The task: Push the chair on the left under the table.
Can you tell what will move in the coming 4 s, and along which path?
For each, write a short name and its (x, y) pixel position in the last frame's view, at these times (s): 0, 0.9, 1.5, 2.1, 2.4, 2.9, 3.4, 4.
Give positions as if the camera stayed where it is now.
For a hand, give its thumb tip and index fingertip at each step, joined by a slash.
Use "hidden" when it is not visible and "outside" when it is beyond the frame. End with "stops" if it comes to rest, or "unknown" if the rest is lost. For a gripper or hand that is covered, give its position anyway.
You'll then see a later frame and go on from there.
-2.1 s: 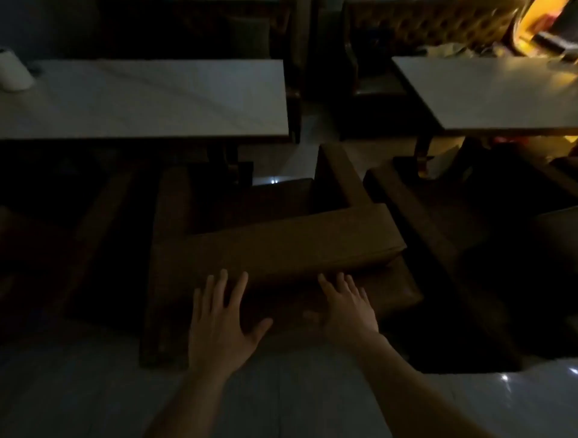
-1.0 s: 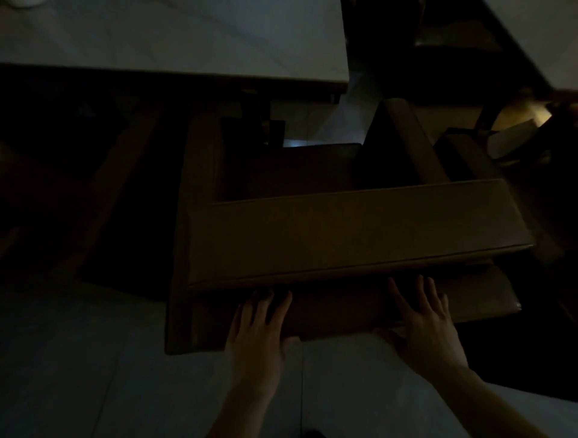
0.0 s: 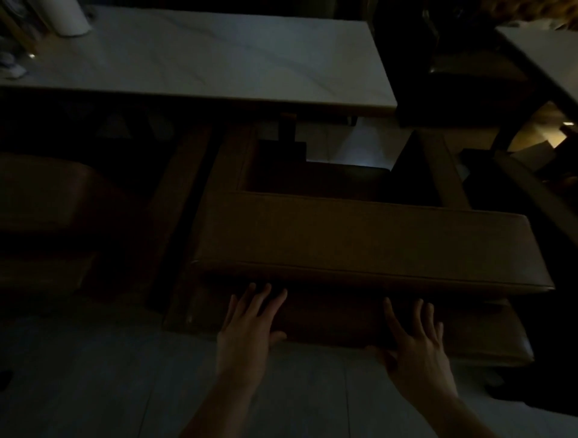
brown leather armchair: (366, 242) (376, 218) (382, 225) (376, 219) (381, 219) (378, 223) (365, 217) (351, 231)
left hand: (285, 338)/(282, 292) (294, 311)/(290, 272) (295, 322)/(292, 278) (298, 310)/(290, 267) (303, 307)/(291, 266) (303, 304)/(293, 265) (303, 305)/(292, 267) (322, 327)/(302, 276)
right hand: (369, 340)/(390, 297) (386, 328)/(399, 287) (380, 318)/(390, 280) (382, 323)/(394, 282) (379, 318)/(391, 279) (378, 315)/(389, 277) (383, 316)/(395, 278) (399, 342)/(409, 292)

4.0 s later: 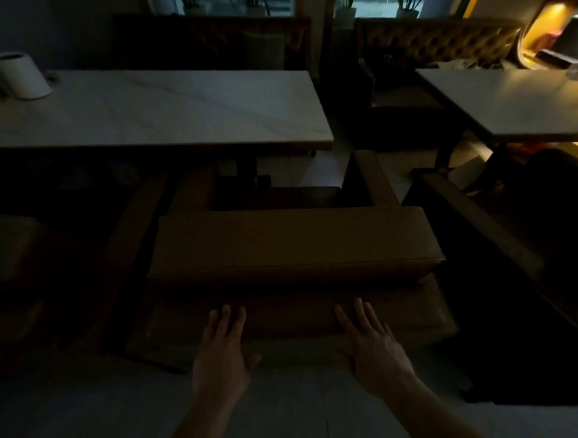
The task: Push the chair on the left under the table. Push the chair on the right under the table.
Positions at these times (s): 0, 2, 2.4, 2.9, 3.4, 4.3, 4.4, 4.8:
brown leather armchair: (524, 244) (524, 244) (524, 244) outside outside outside outside outside

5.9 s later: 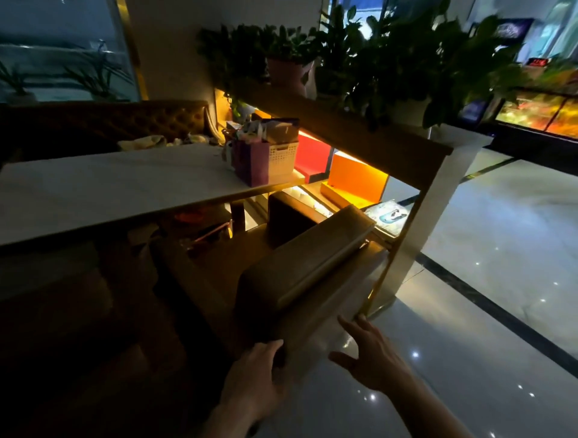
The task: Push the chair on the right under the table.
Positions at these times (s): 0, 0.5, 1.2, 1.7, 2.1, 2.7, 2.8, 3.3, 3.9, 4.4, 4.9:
brown leather armchair: (307, 257) (307, 257) (290, 281) (290, 279) (307, 298) (286, 266) (282, 260) (274, 246) (275, 251) (273, 246) (278, 252)
left hand: (297, 371)/(282, 333) (344, 308)/(326, 286) (339, 304)/(312, 287) (336, 308)/(314, 291) (339, 336)/(316, 315) (313, 304)/(294, 288) (308, 298)/(290, 281) (297, 292)/(281, 275) (292, 299)/(276, 281) (291, 289)/(275, 272) (291, 297)/(276, 280)
right hand: (328, 353)/(340, 310) (364, 293)/(362, 270) (357, 285)/(346, 256) (359, 289)/(352, 272) (369, 314)/(367, 302) (343, 287)/(338, 263) (338, 282)/(333, 259) (328, 275)/(325, 253) (325, 279)/(323, 258) (321, 270)/(320, 250) (325, 278)/(322, 257)

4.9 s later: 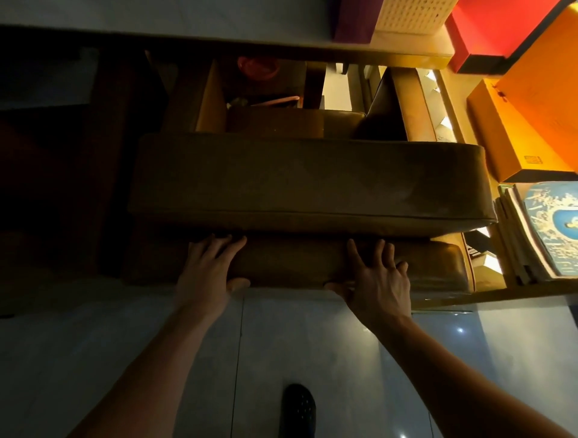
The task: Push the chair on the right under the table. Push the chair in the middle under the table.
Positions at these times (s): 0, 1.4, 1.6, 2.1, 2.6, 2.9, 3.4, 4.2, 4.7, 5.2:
brown leather armchair: (45, 181) (45, 181) (45, 181) (45, 181) (65, 149) (73, 166) (76, 145) (76, 119) (81, 145) (113, 154)
brown leather armchair: (314, 178) (137, 184) stops
left hand: (248, 278)/(241, 237) outside outside outside outside outside outside outside outside outside
right hand: (328, 281)/(354, 238) outside outside outside outside outside outside outside outside outside

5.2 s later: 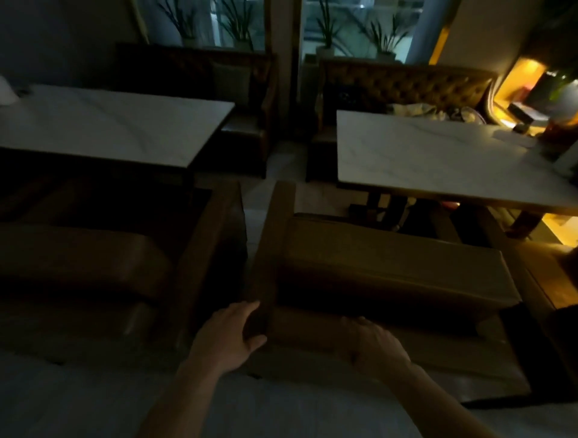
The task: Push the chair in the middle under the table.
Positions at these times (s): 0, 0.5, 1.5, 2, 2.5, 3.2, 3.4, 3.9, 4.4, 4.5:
brown leather armchair: (68, 257) (68, 257) (84, 254) (75, 258) (78, 262) (97, 234) (98, 234) (101, 245) (94, 251) (90, 254)
left hand: (268, 332)/(257, 295) outside outside outside outside outside outside outside outside outside
right hand: (343, 352)/(339, 322) (67, 370)/(88, 339) (42, 330)/(66, 296) (11, 338)/(51, 311) (20, 339)/(52, 312) (50, 304)/(77, 279) (49, 305)/(77, 279) (29, 307)/(65, 278) (18, 312)/(57, 289) (11, 318)/(51, 294)

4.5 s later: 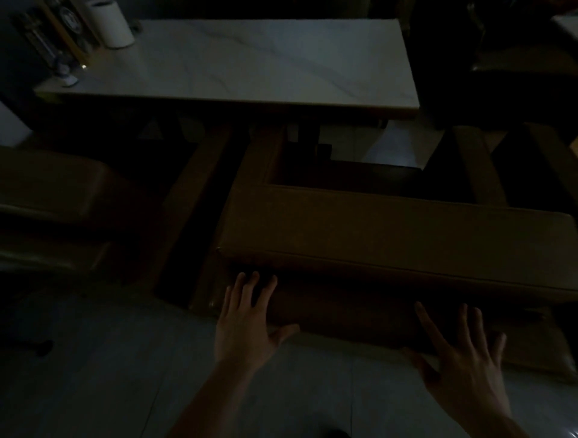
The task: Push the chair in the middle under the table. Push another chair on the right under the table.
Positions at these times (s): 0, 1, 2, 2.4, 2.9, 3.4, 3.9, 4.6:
brown leather armchair: (402, 239) (387, 229) (381, 229) (358, 225) stops
left hand: (298, 323)/(273, 275) (287, 317)/(264, 274) (289, 316)/(263, 269) (316, 368)/(292, 313) outside/(407, 414) outside outside outside
right hand: (407, 348)/(420, 307) (400, 338)/(411, 301) (401, 342)/(416, 296) (457, 408)/(468, 341) outside unknown

